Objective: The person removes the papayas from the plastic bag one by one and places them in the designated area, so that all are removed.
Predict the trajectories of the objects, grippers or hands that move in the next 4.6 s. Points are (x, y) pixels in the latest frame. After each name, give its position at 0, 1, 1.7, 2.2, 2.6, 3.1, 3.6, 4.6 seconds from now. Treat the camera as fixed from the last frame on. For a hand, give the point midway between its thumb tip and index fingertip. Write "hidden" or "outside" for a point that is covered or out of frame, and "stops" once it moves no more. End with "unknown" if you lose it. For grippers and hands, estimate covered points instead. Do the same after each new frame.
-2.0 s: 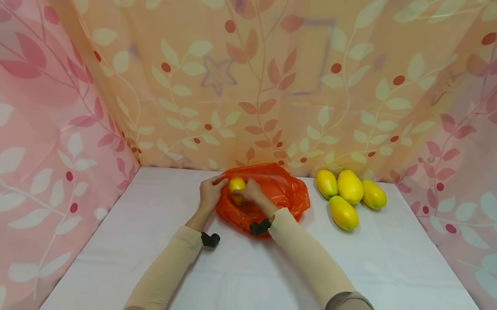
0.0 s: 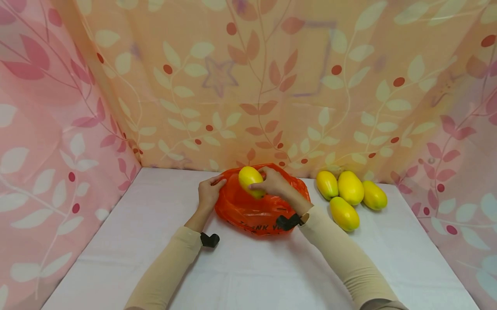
yellow papaya: (252, 182) (256, 178) (264, 173) (271, 171) (285, 169) (300, 170) (312, 169) (344, 177)
right hand: (252, 180) (256, 176) (263, 171) (271, 168) (286, 167) (302, 167) (313, 167) (348, 174)

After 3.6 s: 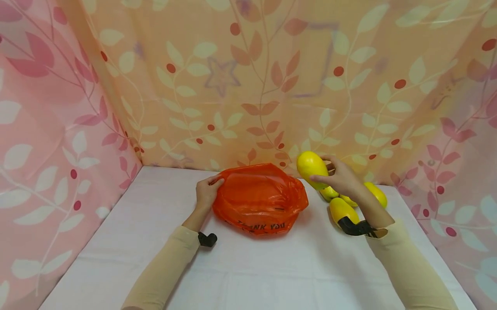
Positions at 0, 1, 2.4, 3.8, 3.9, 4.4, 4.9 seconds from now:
yellow papaya: (313, 170) (345, 178) (374, 197) (375, 220) stops
right hand: (314, 167) (349, 175) (379, 194) (381, 217) stops

